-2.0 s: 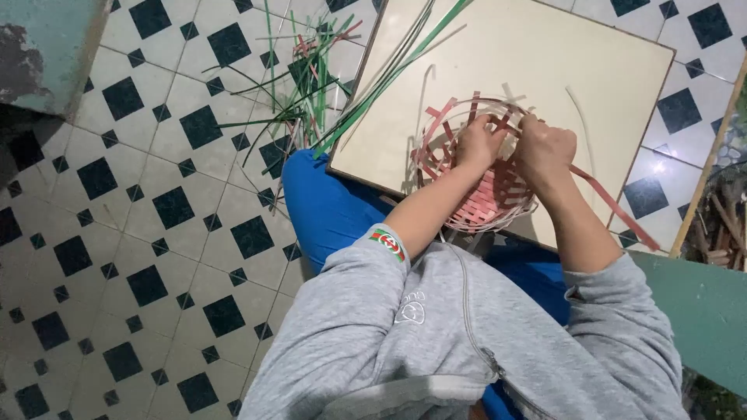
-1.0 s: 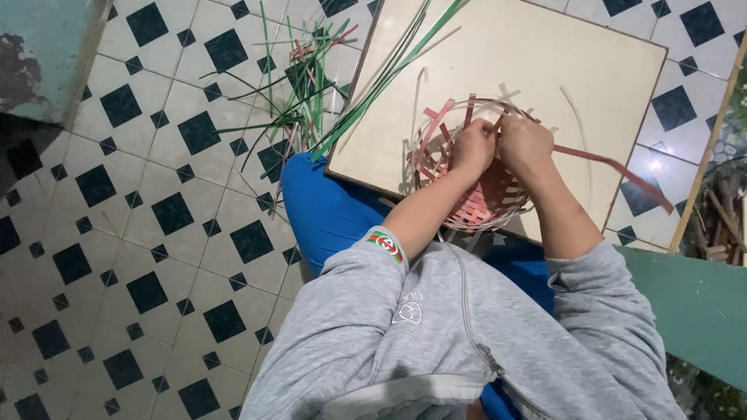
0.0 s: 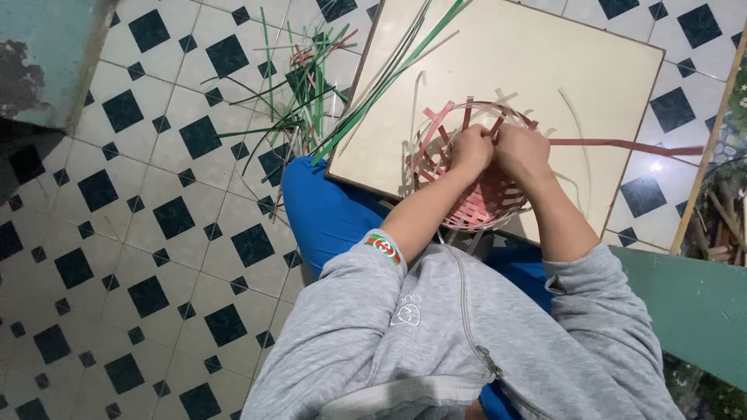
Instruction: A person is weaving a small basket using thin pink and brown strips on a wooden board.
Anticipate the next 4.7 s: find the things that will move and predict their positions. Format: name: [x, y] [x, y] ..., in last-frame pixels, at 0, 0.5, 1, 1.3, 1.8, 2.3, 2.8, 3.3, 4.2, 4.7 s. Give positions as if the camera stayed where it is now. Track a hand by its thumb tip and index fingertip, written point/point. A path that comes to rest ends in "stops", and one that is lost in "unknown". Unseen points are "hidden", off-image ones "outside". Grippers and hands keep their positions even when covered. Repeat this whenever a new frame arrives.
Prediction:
long pink weaving strip: [589, 142] [591, 142] [587, 152] [596, 147] [582, 159] [575, 155] [563, 159] [568, 164] [569, 172] [566, 158]
left hand: [488, 139]/[489, 137] [487, 139]/[489, 137] [488, 139]/[490, 139] [485, 137]/[487, 139] [490, 137]/[489, 133] [487, 133]/[491, 136] [488, 131]/[489, 134] [524, 148]/[491, 127] [506, 50]/[514, 42] [490, 81]/[486, 82]
right hand: [499, 142]/[501, 145] [495, 147]/[498, 148] [496, 139]/[503, 139] [502, 139]/[499, 141] [498, 131]/[501, 134] [588, 160]/[577, 165] [548, 153]/[538, 153] [553, 156]/[546, 157] [506, 138]/[501, 139] [483, 133]/[482, 134]

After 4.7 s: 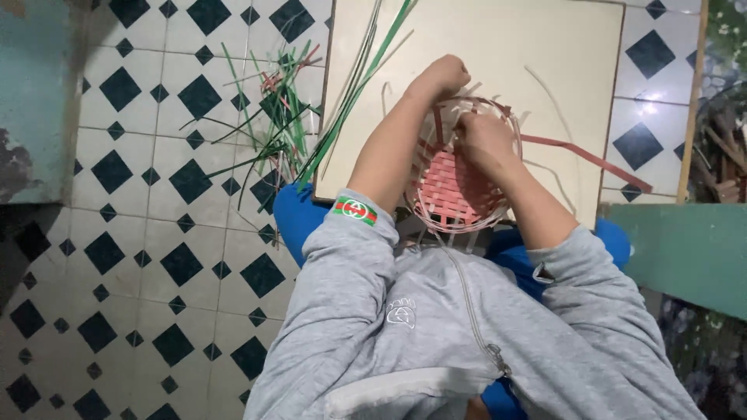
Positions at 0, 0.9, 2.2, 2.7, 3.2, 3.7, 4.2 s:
long pink weaving strip: [549, 142] [533, 139] [528, 140] [524, 138] [527, 150] stops
left hand: [459, 79]/[454, 81] [462, 191]/[461, 196] [464, 192]/[459, 192] [466, 164]/[485, 135] [467, 158]/[473, 136] [468, 159]/[471, 144] [463, 163]/[470, 143]
right hand: [462, 132]/[461, 133] [455, 135]/[454, 134] [481, 135]/[479, 117] [537, 130]/[537, 124] [541, 154]/[534, 146] [529, 169]/[522, 161] [539, 163]/[531, 158]

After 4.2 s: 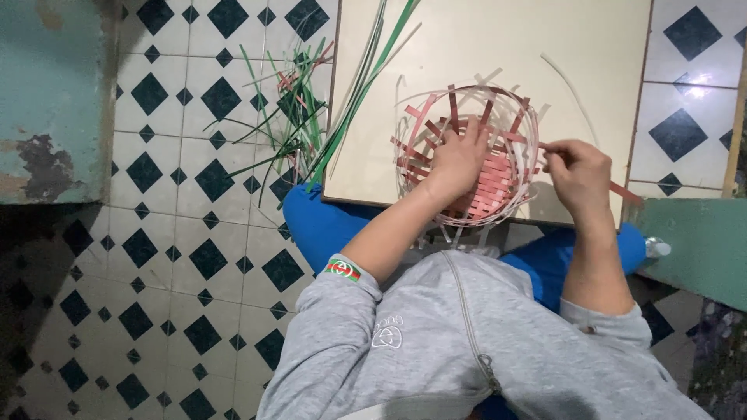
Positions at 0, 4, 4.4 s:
long pink weaving strip: [537, 145] [541, 126] [542, 131]
left hand: [473, 156]/[481, 135] [484, 153]/[506, 129] [484, 157]/[508, 133]

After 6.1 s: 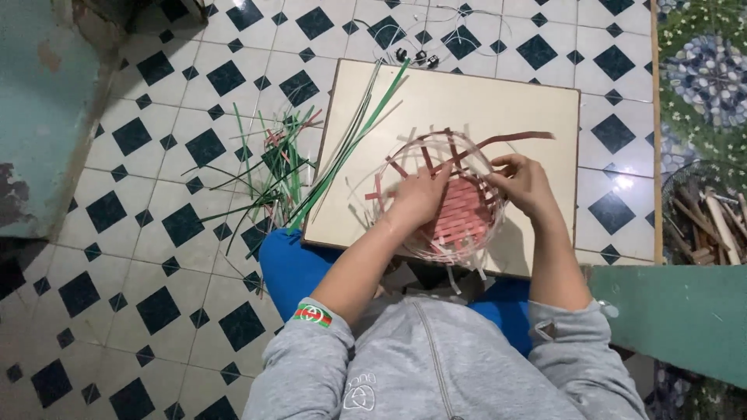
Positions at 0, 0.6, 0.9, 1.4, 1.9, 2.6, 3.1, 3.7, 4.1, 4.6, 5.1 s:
pink woven basket: [441, 199] [432, 205] [432, 202] [432, 204] [430, 205] [449, 185] [442, 188] stops
long pink weaving strip: [473, 149] [478, 164] [473, 174] [483, 186] [486, 193] [495, 228] [480, 220] stops
left hand: [429, 198]/[446, 166] [464, 216]/[447, 208] [453, 228]/[453, 223] [431, 251]/[453, 225] [434, 213]/[453, 204] [392, 186]/[394, 141] [437, 228]/[445, 204] [436, 248]/[440, 219] [443, 231]/[456, 211] [434, 243]/[453, 208] [430, 243]/[452, 209]
right hand: [487, 179]/[492, 164] [499, 189]/[494, 198] [490, 179]/[496, 165] [496, 190]/[491, 183] [555, 206]/[576, 185] [479, 252]/[486, 230] [518, 224]/[510, 221] [471, 242]/[474, 219] [480, 240]/[484, 224] [472, 216]/[475, 212] [481, 232]/[484, 229]

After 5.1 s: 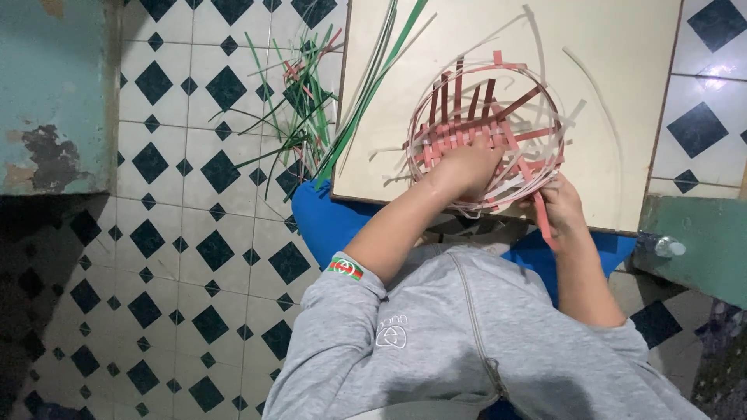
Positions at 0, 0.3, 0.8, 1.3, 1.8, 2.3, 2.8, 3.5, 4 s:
long pink weaving strip: [529, 177] [529, 180] [528, 179] [534, 197] [541, 202] [528, 178] [522, 196] [516, 182] [512, 184]
left hand: [472, 198]/[498, 157] [473, 198]/[493, 161] [477, 193]/[493, 158] [476, 193]/[497, 147] [481, 184]/[499, 146] [462, 176]/[498, 140] [486, 178]/[498, 143] [490, 179]/[498, 155] [480, 180]/[497, 160]
right hand: [532, 180]/[535, 176] [540, 193]/[549, 186] [551, 187]/[560, 181] [552, 199]/[558, 195] [534, 206]/[552, 190] [564, 202]/[548, 202] [527, 213]/[540, 194] [521, 184]/[526, 174] [563, 120]/[566, 108]

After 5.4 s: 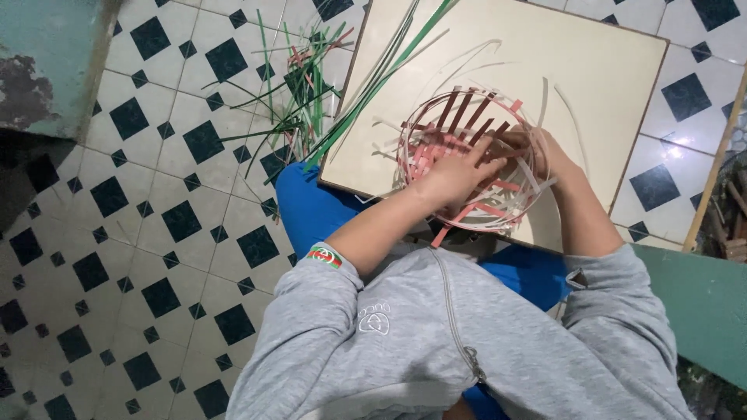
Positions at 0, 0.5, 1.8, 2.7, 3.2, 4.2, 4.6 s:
pink woven basket: [469, 161] [469, 170] [462, 174] stops
left hand: [447, 214]/[496, 163] [482, 190]/[513, 161] [471, 197]/[490, 189] [469, 200]/[483, 165] [474, 208]/[480, 171] [490, 137]/[475, 116] [471, 133]/[474, 127]
right hand: [497, 157]/[503, 152] [501, 151]/[497, 145] [485, 159]/[478, 152] [482, 168]/[478, 145] [484, 151]/[465, 136] [477, 139]/[482, 138] [483, 150]/[484, 143]

